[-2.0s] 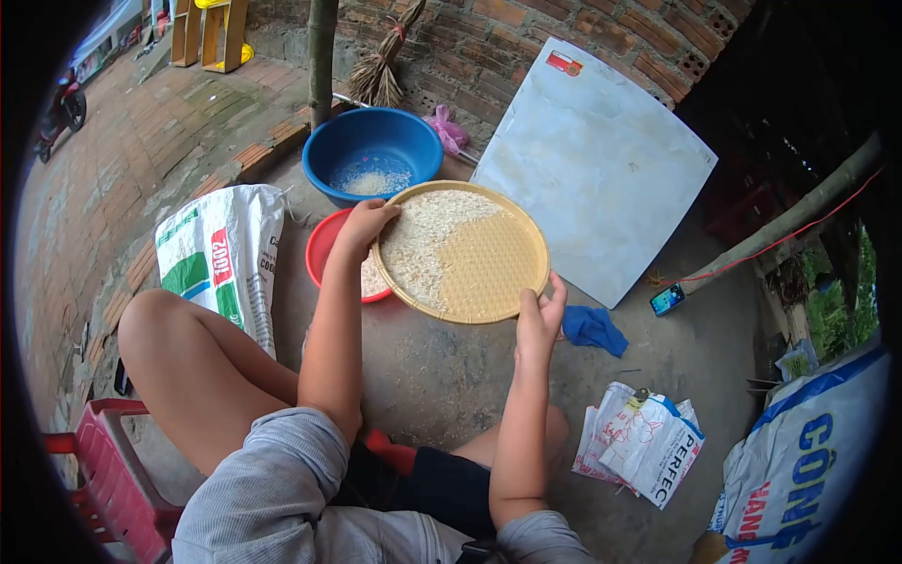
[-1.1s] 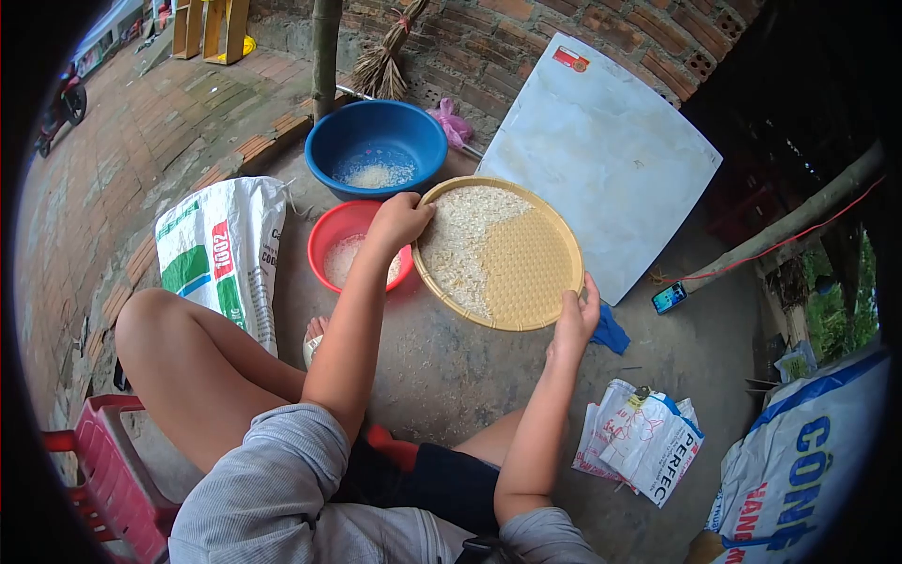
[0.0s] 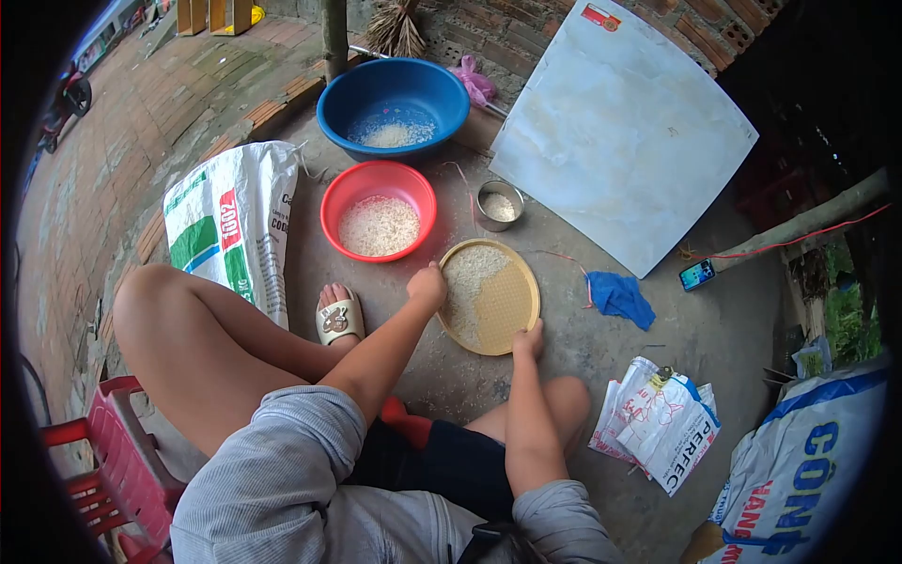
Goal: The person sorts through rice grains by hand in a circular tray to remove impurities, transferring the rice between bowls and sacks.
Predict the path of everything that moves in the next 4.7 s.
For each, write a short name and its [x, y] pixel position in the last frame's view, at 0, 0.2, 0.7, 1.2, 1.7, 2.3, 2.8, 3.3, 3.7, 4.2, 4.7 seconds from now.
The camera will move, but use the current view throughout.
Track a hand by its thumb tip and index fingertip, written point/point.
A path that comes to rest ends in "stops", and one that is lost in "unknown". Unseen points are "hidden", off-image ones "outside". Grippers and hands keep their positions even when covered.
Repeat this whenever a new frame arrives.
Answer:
left hand: [442, 275]/[433, 271] [430, 286]/[420, 274] [460, 311]/[465, 300] [501, 309]/[506, 304] [448, 316]/[451, 310] [502, 296]/[504, 289] [501, 240]/[522, 248] [521, 244]/[540, 251] [511, 228]/[534, 231] [530, 203]/[521, 238] [546, 202]/[537, 244]
right hand: [524, 327]/[538, 319] [517, 326]/[535, 318] [518, 325]/[535, 319] [503, 294]/[493, 287] [502, 317]/[494, 314] [513, 292]/[502, 287] [529, 256]/[515, 249] [520, 251]/[519, 238] [551, 257]/[545, 247] [526, 248]/[517, 226] [518, 243]/[508, 231]

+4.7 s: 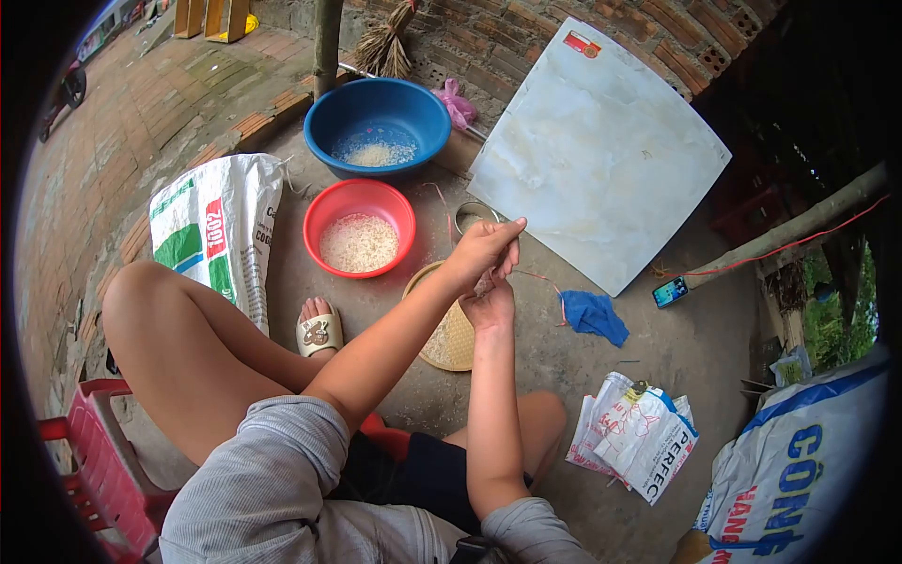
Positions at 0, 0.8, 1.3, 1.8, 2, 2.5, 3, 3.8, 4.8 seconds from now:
left hand: [522, 221]/[513, 260] [546, 238]/[529, 275] [546, 263]/[549, 243] [513, 250]/[535, 251] [514, 235]/[534, 235] [531, 278]/[532, 268] [479, 291]/[479, 269] [450, 334]/[454, 307] unknown
right hand: [494, 261]/[485, 249] [481, 273]/[469, 261] [537, 270]/[525, 249] [526, 256]/[531, 244] [559, 275]/[538, 264] [508, 279]/[495, 262] [493, 309]/[497, 300] [473, 326]/[469, 319] [507, 222]/[503, 242]

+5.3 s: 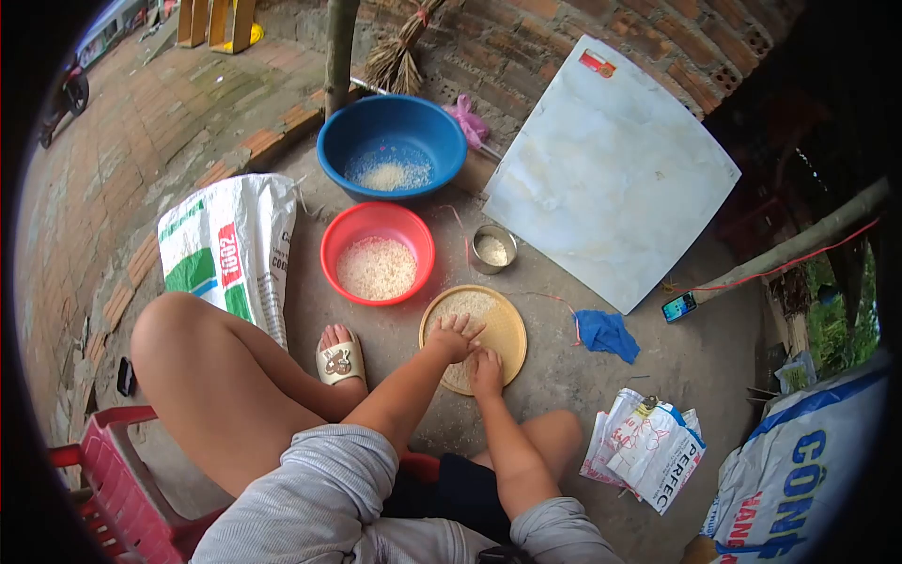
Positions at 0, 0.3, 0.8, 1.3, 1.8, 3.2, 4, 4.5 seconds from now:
left hand: [479, 345]/[483, 326] [550, 283]/[580, 258] [605, 308]/[655, 260] [634, 234]/[650, 183] [531, 203]/[539, 158] [460, 293]/[471, 300] [450, 292]/[462, 296] [462, 298]/[474, 307]
right hand: [474, 362]/[478, 349] [515, 333]/[537, 300] [641, 287]/[683, 220] [575, 242]/[580, 202] [465, 330]/[468, 311] [482, 320]/[482, 316] [474, 337]/[478, 329] [462, 314]/[463, 310]

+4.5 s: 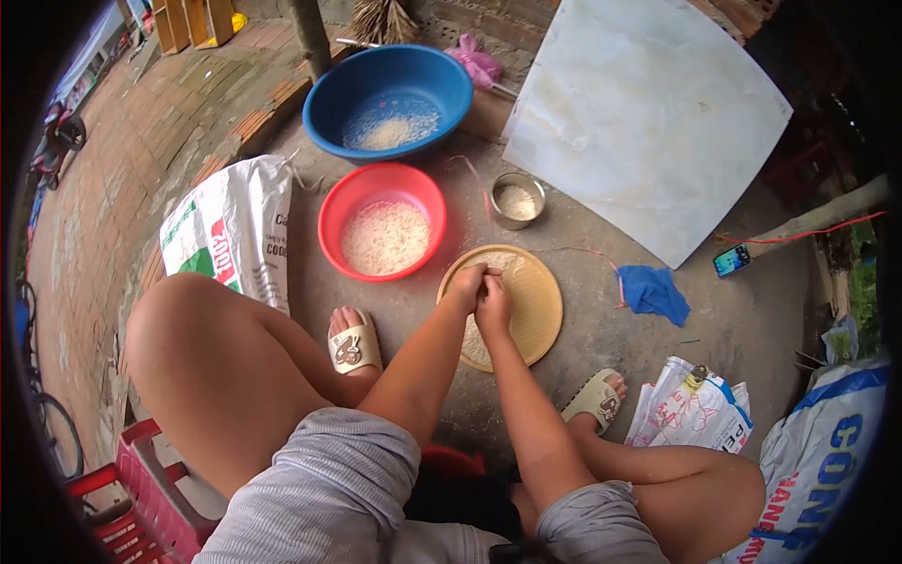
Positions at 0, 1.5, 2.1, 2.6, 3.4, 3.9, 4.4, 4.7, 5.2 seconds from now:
left hand: [483, 262]/[497, 272] [513, 295]/[514, 289] [489, 272]/[493, 260] [473, 315]/[475, 309] [488, 305]/[489, 299] [501, 278]/[500, 266] [486, 304]/[492, 282] stops
right hand: [481, 283]/[482, 278] [523, 302]/[541, 289] [526, 271]/[512, 260] [529, 295]/[511, 286] [545, 294]/[534, 287] [532, 277]/[516, 269] [569, 219]/[543, 225] [538, 269]/[551, 270] [495, 305]/[499, 294]

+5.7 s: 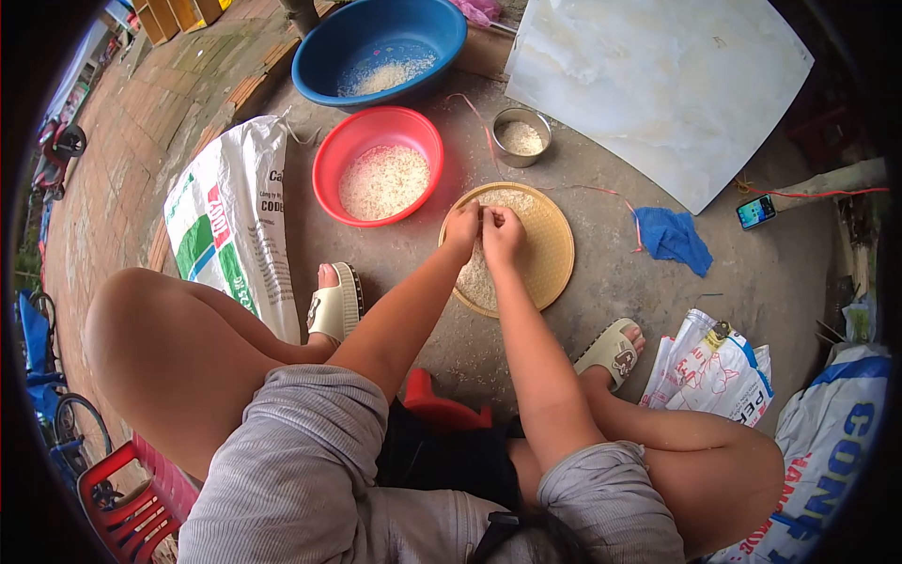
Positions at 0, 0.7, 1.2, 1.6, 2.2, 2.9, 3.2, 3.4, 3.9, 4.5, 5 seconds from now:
round woven bamboo tray: [506, 250] [506, 250] [506, 250] [506, 250] [507, 253] [532, 229] [516, 206] [491, 179] [413, 149] outside outside
left hand: [477, 203]/[488, 206] [463, 208]/[479, 210] [464, 202]/[479, 206] [477, 167]/[490, 170] [452, 230]/[441, 227] [469, 184]/[463, 179] [442, 163]/[437, 160] [418, 137]/[424, 142] [353, 142]/[360, 131] [289, 20]/[258, 5] [285, 32]/[261, 7]
right hand: [487, 210]/[488, 211] [492, 237]/[494, 232] [501, 222]/[499, 212] [518, 254]/[523, 240] [566, 258]/[579, 250] [597, 237]/[603, 231] [579, 205]/[580, 196] [569, 182]/[569, 173] [507, 135]/[484, 123] [416, 187]/[433, 168] [418, 187]/[430, 170]

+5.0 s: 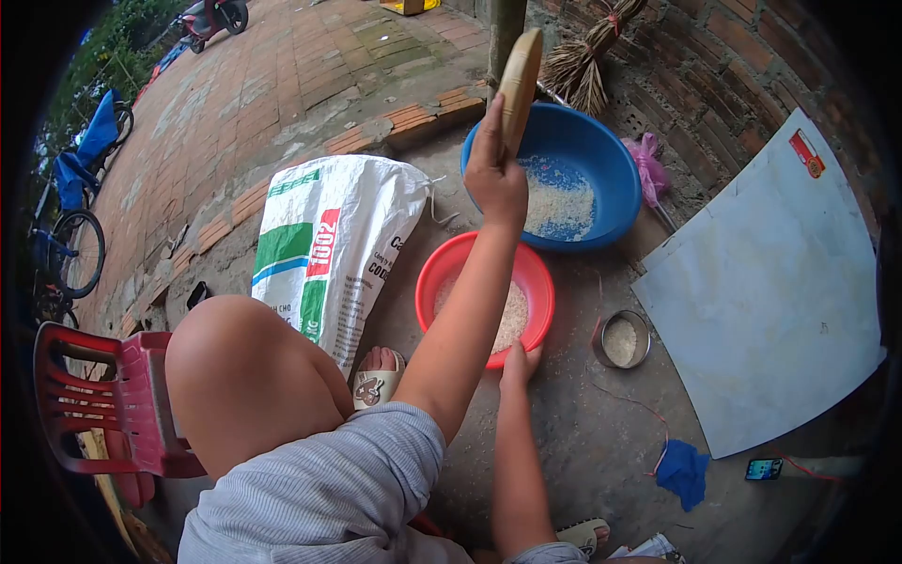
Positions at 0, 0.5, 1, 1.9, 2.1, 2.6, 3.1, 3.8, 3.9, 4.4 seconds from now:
round woven bamboo tray: [517, 96] [412, 101] [796, 160] [747, 309] [758, 336] [761, 331] [755, 324] [731, 152] [720, 148] [738, 220]
red plastic basin: [485, 300] [539, 305] [864, 344] [852, 226] [838, 231] [843, 227] [858, 237] [796, 340] [756, 314] [579, 307]
left hand: [502, 146]/[497, 100] [318, 111]/[303, 73] outside [644, 154]/[659, 135] [681, 210]/[692, 187] [703, 204]/[710, 185] [689, 215]/[698, 196] [612, 87]/[612, 61] [609, 80]/[605, 54] [646, 104]/[653, 85]
right hand: [516, 339]/[534, 328] [557, 375]/[561, 357] unknown

